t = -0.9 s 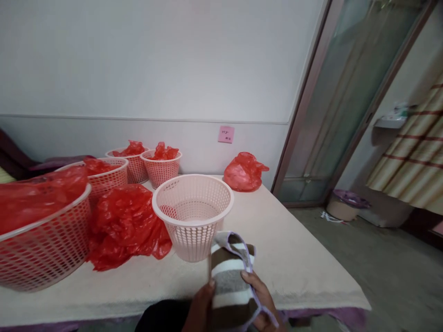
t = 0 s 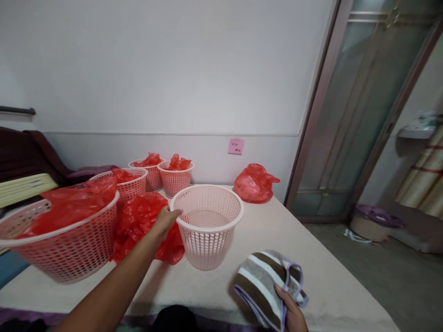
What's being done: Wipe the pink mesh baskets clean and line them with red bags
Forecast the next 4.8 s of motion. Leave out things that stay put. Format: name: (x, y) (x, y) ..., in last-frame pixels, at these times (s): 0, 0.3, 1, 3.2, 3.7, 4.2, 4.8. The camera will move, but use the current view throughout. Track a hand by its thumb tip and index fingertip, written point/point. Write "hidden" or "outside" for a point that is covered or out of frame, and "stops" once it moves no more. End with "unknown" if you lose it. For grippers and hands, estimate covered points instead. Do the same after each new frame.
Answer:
striped brown, grey and white cloth: hidden hidden (189, 252) (181, 265) (209, 305) (226, 276) (248, 239)
empty pink mesh basket: (207, 223) (225, 250) hidden hidden (225, 269) (228, 277) (225, 296)
left hand: (184, 209)/(183, 207) (184, 237)/(187, 218) unknown

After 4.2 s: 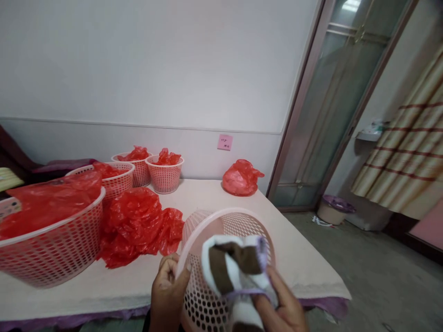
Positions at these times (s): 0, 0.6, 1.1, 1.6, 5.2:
striped brown, grey and white cloth: (222, 262) (242, 228) (265, 275) (261, 286) (198, 268)
empty pink mesh basket: (223, 263) (220, 280) (208, 258) (208, 252) hidden
left hand: (192, 261)/(181, 278) (192, 279)/(185, 287) (178, 272)/(172, 266) (179, 276)/(175, 267) unknown

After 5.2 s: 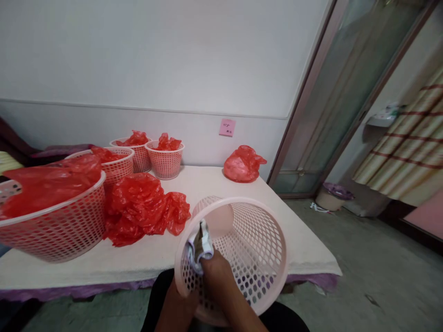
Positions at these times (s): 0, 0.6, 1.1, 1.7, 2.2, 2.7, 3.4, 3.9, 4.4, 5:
striped brown, grey and white cloth: (201, 247) (211, 241) (212, 261) (208, 262) (229, 257) (208, 256) (202, 271) (214, 271) (232, 236) (224, 238)
empty pink mesh basket: hidden (240, 262) (239, 260) (240, 254) hidden hidden (223, 257) (232, 263) (234, 266) (235, 269)
right hand: (205, 258)/(200, 251) (219, 258)/(211, 245) (225, 286)/(213, 272) (214, 308)/(206, 290) (214, 279)/(214, 255) (222, 266)/(215, 260) (215, 295)/(211, 290) (229, 290)/(219, 286) (236, 235)/(234, 225) (238, 241)/(235, 240)

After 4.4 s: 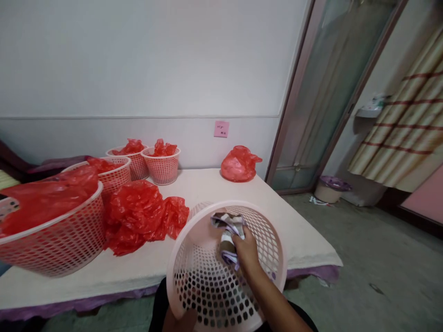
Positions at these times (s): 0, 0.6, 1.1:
striped brown, grey and white cloth: (230, 235) (223, 238) (223, 269)
right hand: (234, 235)/(231, 225) (237, 240)/(234, 239) (247, 281)/(236, 280)

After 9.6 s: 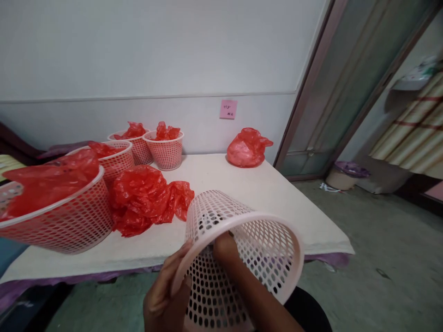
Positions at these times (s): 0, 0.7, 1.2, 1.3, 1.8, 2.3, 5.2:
striped brown, grey and white cloth: (220, 238) (190, 251) (179, 268) (187, 253) (190, 239) (192, 247) hidden
empty pink mesh basket: (235, 263) (221, 250) (216, 240) (217, 244) (218, 250) (217, 247) (250, 268)
left hand: (188, 270)/(185, 250) (172, 252)/(167, 241) (153, 250)/(158, 244) (155, 252)/(159, 246) (156, 255)/(158, 247) (156, 255)/(157, 249) (196, 265)/(192, 256)
right hand: (208, 238)/(207, 231) (196, 279)/(184, 263) (193, 295)/(180, 272) (200, 282)/(188, 267) (201, 258)/(192, 254) (208, 273)/(195, 260) unknown

